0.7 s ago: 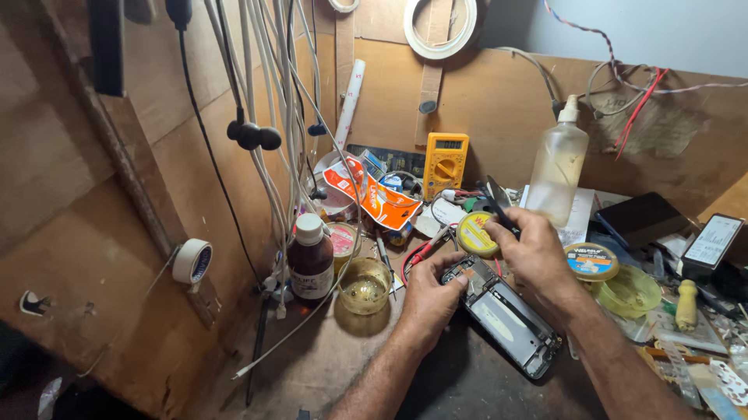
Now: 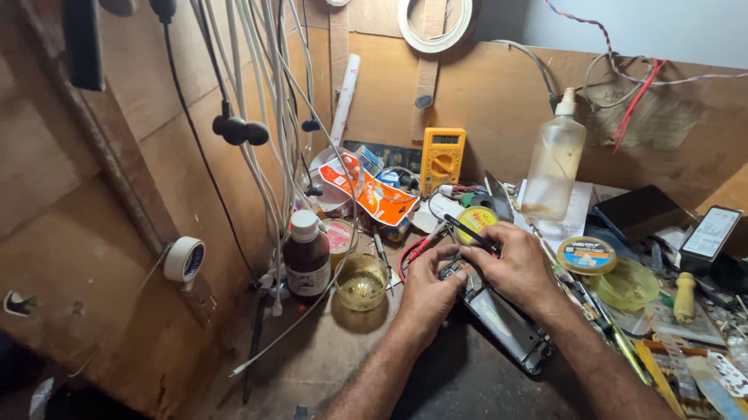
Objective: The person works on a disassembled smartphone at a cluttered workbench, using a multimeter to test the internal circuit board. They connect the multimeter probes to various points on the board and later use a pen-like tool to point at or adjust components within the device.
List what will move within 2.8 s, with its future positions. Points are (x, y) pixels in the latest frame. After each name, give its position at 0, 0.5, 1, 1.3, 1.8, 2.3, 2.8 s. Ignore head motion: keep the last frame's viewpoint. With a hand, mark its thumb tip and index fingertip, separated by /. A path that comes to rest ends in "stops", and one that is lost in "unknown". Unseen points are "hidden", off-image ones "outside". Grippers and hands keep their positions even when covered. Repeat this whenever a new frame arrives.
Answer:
black tweezers: (471, 233) (492, 230) (491, 227) (478, 233) (476, 227) (505, 204) (486, 228)
right hand: (467, 251)/(479, 242) (479, 236)/(482, 238) (483, 248)/(488, 238) (472, 252)/(481, 243) (473, 241)/(477, 241) (491, 221)/(492, 220) (474, 247)/(479, 252)

